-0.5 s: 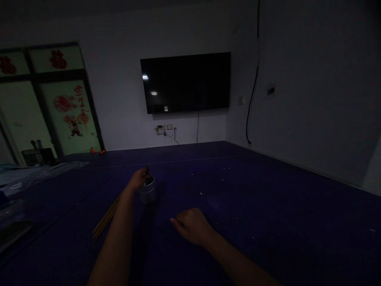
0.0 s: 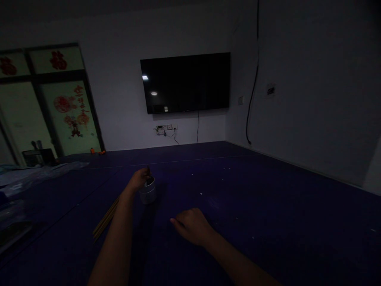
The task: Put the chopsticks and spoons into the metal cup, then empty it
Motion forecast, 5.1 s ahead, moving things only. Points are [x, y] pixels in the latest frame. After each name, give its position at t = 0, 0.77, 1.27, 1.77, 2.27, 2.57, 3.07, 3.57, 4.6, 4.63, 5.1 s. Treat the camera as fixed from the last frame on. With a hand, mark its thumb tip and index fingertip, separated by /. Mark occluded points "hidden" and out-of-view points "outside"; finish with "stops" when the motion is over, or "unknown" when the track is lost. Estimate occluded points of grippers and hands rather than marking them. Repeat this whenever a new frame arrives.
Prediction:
bunch of metal spoons: [148, 177] [147, 178] [147, 178] [148, 178] [149, 178] [149, 177] [149, 178] [148, 177] [119, 174] [120, 174] [128, 193]

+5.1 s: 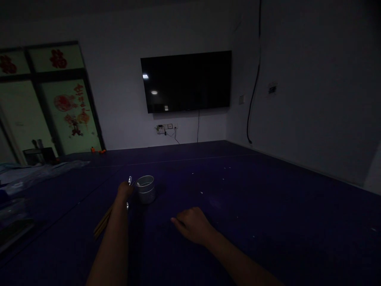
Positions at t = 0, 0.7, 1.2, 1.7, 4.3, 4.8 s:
bunch of metal spoons: [129, 192] [120, 210] [129, 198] [122, 208] stops

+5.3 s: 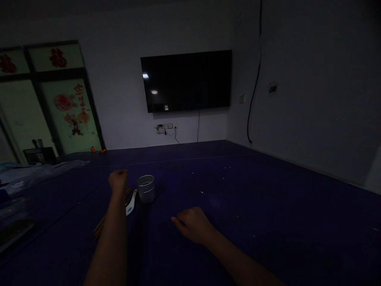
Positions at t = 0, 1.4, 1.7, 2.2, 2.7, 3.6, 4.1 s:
right hand: [173, 219]/[180, 225] [198, 200]/[203, 207] [197, 201]/[202, 208] [197, 201]/[202, 209] [196, 201]/[202, 209] [196, 201]/[201, 208] [194, 199]/[200, 209]

